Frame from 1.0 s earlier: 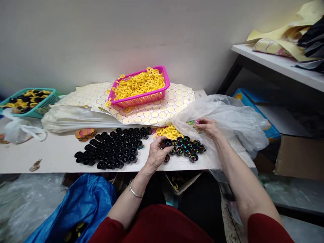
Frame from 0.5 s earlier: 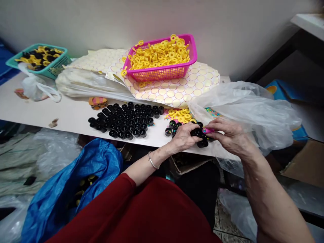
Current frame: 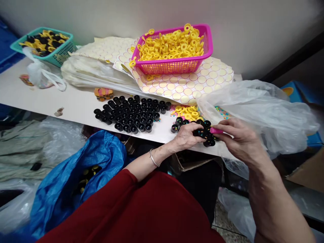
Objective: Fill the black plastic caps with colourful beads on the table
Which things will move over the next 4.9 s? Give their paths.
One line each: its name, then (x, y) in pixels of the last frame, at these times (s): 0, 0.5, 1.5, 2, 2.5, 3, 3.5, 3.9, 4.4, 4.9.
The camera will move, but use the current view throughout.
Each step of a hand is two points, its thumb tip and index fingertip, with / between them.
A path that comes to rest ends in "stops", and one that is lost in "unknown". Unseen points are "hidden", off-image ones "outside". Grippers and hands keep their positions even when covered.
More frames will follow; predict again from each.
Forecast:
small pink scoop: (216, 130) (226, 149) (260, 126) (250, 112) (247, 114) (244, 117) (241, 119) (239, 135) (207, 140) (184, 143)
translucent plastic bag of beads: (258, 115) (258, 115) (258, 115) (268, 113) (262, 112) (255, 111) stops
black plastic cap: (199, 133) (192, 143) hidden hidden hidden hidden hidden hidden hidden hidden
black plastic cap: hidden hidden hidden hidden hidden hidden hidden hidden (175, 119) (181, 143)
left hand: (205, 139)/(206, 130) (192, 145)/(194, 140) (203, 129)/(203, 121) (222, 109)/(225, 106) (213, 94)/(211, 94) (163, 105)/(166, 106) (167, 110)/(165, 107) (167, 107)/(165, 107) (175, 125)/(177, 118) (184, 150)/(187, 142)
right hand: (214, 131)/(209, 131) (224, 147)/(226, 147) (255, 126)/(255, 127) (243, 112)/(248, 113) unknown

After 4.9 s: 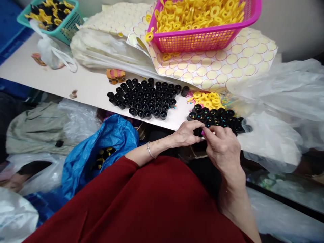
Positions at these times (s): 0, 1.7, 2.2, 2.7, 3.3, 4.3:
small pink scoop: (204, 132) hidden hidden hidden (237, 122) (210, 134)
black plastic cap: (185, 90) hidden (205, 93) (209, 102) (215, 122) (184, 113)
left hand: (202, 139)/(205, 131) (188, 90)/(188, 88) (205, 88)/(203, 87) (207, 105)/(204, 101) (218, 131)/(225, 122) (192, 117)/(184, 113)

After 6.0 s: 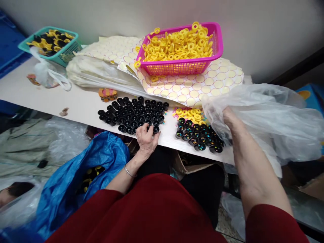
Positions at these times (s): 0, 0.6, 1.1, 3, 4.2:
black plastic cap: (156, 130) (187, 141) (187, 145) (179, 139) hidden
black plastic cap: hidden (148, 132) (148, 132) (151, 133) (191, 140)
left hand: (158, 130)/(153, 126) (191, 146)/(188, 138) (193, 151)/(192, 142) (152, 134)/(150, 129) (199, 146)/(199, 138)

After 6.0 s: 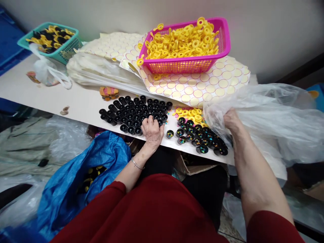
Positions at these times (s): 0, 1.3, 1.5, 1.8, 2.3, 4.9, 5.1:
small pink scoop: hidden (210, 144) (240, 142) (231, 153) (256, 144) hidden hidden
black plastic cap: hidden (198, 144) (195, 148) (190, 157) hidden hidden hidden
black plastic cap: hidden hidden hidden hidden hidden (148, 137) (159, 139)
left hand: (163, 124)/(158, 123) (207, 152)/(204, 142) (201, 155)/(198, 146) (195, 164)/(192, 155) (232, 162)/(233, 159) (152, 137)/(147, 134) (163, 139)/(159, 136)

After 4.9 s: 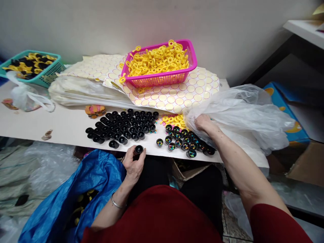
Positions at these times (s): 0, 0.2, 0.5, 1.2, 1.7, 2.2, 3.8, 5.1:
small pink scoop: hidden hidden (209, 118) (197, 118) (203, 141) hidden hidden (188, 145)
black plastic cap: (139, 150) (150, 150) (171, 149) (176, 148) (191, 143) (189, 145) hidden hidden
left hand: (143, 149)/(138, 147) (153, 150)/(149, 147) (176, 151)/(172, 146) (182, 152)/(178, 145) (195, 147)/(194, 139) (194, 151)/(192, 143) (153, 130)/(154, 126) (191, 152)/(191, 141)
right hand: (187, 123)/(190, 119) (189, 118)/(191, 117) (204, 120)/(206, 118) (193, 121)/(191, 120) (201, 143)/(199, 140) (201, 146)/(194, 146) (186, 110)/(189, 113) (194, 144)/(186, 146)

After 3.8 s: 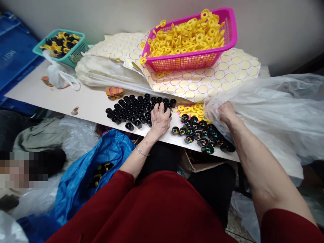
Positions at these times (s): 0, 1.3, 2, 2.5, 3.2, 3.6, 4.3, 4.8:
small pink scoop: hidden (206, 136) (229, 117) (229, 116) (230, 115) (205, 119) (207, 117) (226, 116)
black plastic cap: hidden (199, 141) (156, 135) (164, 129) (168, 130) stops
black plastic cap: hidden hidden hidden hidden hidden (184, 120) (191, 118) (183, 118)
left hand: (168, 117)/(169, 112) (208, 144)/(209, 133) (166, 133)/(164, 127) (166, 130)/(168, 121) (163, 118)/(162, 116) (185, 125)/(186, 118) (193, 123)/(194, 116) (177, 124)/(178, 122)
right hand: (207, 99)/(210, 103) (214, 136)/(204, 136) (226, 118)/(226, 118) (211, 110)/(210, 109) (224, 116)/(233, 114) (202, 122)/(204, 118) (204, 119)/(204, 116) (223, 116)/(225, 117)

